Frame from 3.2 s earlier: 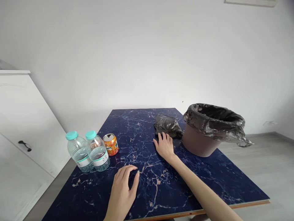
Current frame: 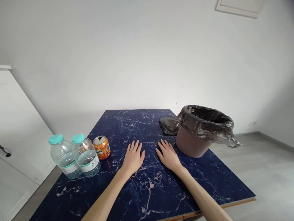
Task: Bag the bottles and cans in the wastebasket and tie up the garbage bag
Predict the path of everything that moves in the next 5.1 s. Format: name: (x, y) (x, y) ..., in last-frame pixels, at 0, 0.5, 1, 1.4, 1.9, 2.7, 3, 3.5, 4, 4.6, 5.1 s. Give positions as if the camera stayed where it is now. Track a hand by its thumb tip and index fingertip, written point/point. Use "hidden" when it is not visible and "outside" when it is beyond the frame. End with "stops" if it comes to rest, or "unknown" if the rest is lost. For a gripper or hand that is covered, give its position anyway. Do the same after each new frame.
brown plastic wastebasket: (197, 136) (197, 136) (197, 136) (197, 136) (197, 136) (185, 140) (166, 143) (162, 145) (158, 148) (158, 151) (158, 151)
black bin liner bag: (205, 122) (205, 122) (205, 122) (205, 122) (205, 122) (192, 126) (172, 131) (164, 135) (157, 140) (158, 144) (158, 144)
left hand: (144, 151)/(142, 143) (145, 152)/(143, 144) (144, 152)/(143, 143) (144, 152)/(143, 144) (144, 153)/(143, 144) (144, 152)/(143, 145) (143, 151)/(142, 143) (135, 140)/(141, 139) (132, 143)/(134, 139) (132, 169)/(131, 162) (109, 171)/(114, 168)
right hand: (157, 150)/(158, 142) (157, 149)/(158, 142) (157, 150)/(157, 143) (189, 162)/(187, 163) (212, 140)/(208, 140) (199, 144)/(193, 147) (185, 154)/(180, 154) (187, 147)/(178, 146) (174, 141)/(171, 145) (170, 100)/(162, 102) (167, 104)/(157, 107)

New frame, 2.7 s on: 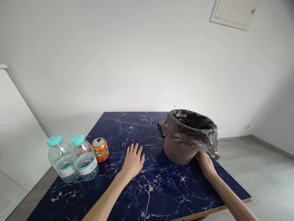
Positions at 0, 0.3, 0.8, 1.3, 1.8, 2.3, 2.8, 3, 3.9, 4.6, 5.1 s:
brown plastic wastebasket: (184, 142) (166, 145) (162, 147) (158, 149) (158, 153) (158, 153) (157, 155) stops
black bin liner bag: (190, 129) (171, 133) (164, 137) (157, 141) (158, 146) (158, 146) (158, 148) (157, 149) (160, 150) stops
clear water bottle with teal cap: (85, 158) (85, 158) (85, 158) (85, 158) (85, 158) (85, 158) (85, 158) (87, 161) (171, 86) (153, 130) (151, 136)
left hand: (144, 155)/(142, 147) (142, 153)/(142, 146) (135, 142)/(140, 142) (132, 145)/(134, 141) (132, 172)/(131, 164) (110, 173)/(115, 170) (86, 143)/(83, 134) (88, 144)/(86, 134) (171, 62)/(178, 25) (162, 116)/(162, 104) (123, 111)/(124, 108)
right hand: (198, 147)/(191, 149) (185, 156)/(179, 157) (186, 149)/(177, 148) (174, 143)/(171, 147) (170, 102)/(162, 105) (167, 107)/(158, 110) (165, 110)/(156, 112) (164, 113)/(155, 112) (162, 114)/(155, 111) (161, 115)/(154, 111) (163, 112)/(156, 113)

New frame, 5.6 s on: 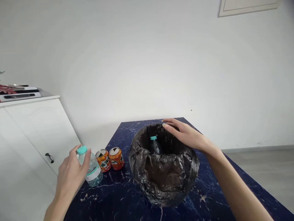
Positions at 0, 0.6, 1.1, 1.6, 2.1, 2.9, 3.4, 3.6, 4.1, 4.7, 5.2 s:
clear water bottle with teal cap: (91, 168) (124, 151) (165, 131) (170, 138) stops
orange soda can: (116, 158) (116, 158) (116, 158) (116, 158) (116, 158) (116, 159) (116, 159) (119, 160) (115, 124) (150, 138) (152, 144)
right hand: (163, 125)/(160, 121) (163, 127)/(159, 123) (169, 116)/(158, 115) (170, 116)/(161, 116) (165, 122)/(158, 118) (168, 122)/(165, 112) (163, 124)/(165, 112) stops

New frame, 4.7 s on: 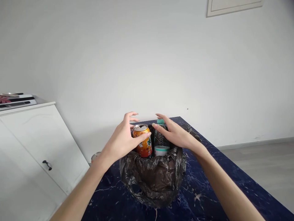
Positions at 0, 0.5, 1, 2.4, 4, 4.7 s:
black bin liner bag: (153, 163) (153, 163) (153, 163) (153, 163) (147, 167) (134, 148)
orange soda can: (96, 158) (96, 158) (96, 158) (150, 134) (143, 150) (143, 150)
left hand: (149, 132)/(138, 114) (147, 133)/(139, 121) (106, 146)/(99, 142) (156, 132)/(142, 105) (121, 131)/(124, 128) (97, 115)/(95, 113)
right hand: (153, 125)/(154, 113) (153, 125)/(154, 114) (153, 126)/(154, 115) (160, 118)/(153, 115) (172, 135)/(168, 144) (200, 106)/(202, 98)

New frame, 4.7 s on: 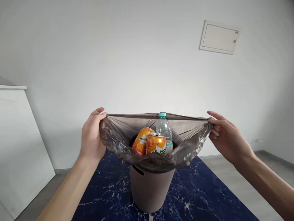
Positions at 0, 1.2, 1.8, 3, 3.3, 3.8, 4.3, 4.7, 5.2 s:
black bin liner bag: (155, 153) (152, 145) (154, 140) (155, 143) (157, 138) (154, 145) (156, 148) (154, 145) (154, 145)
left hand: (109, 113)/(105, 111) (115, 121)/(116, 124) (132, 112)/(130, 113) (119, 132)/(119, 124) (112, 119)/(112, 115) unknown
right hand: (207, 120)/(206, 113) (190, 127)/(187, 131) (177, 122)/(177, 118) (197, 141)/(188, 129) unknown

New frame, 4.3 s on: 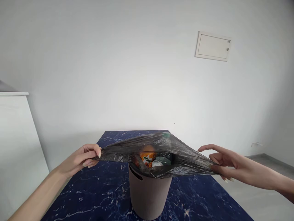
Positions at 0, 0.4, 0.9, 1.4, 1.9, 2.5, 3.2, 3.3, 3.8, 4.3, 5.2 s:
black bin liner bag: (154, 153) (152, 151) (152, 151) (153, 151) (154, 151) (153, 150) (154, 157) (154, 157) (160, 155) (155, 150) (160, 150)
left hand: (101, 149)/(99, 159) (105, 137)/(107, 134) (124, 160)/(126, 149) (120, 143)/(114, 146) (123, 144)/(125, 148) (125, 143)/(126, 148) (155, 136)/(159, 134) (155, 139)/(154, 121) (166, 141)/(162, 139) (139, 117)/(139, 132) (168, 134)/(161, 140)
right hand: (211, 163)/(197, 148) (198, 177)/(184, 157) (193, 159)/(186, 159) (196, 149)/(193, 153) (198, 150)/(202, 160) (176, 124)/(183, 137) (143, 146)/(143, 147) (148, 142)/(146, 147) (154, 132)/(152, 140) (169, 112)/(174, 128) (159, 117)/(149, 114)

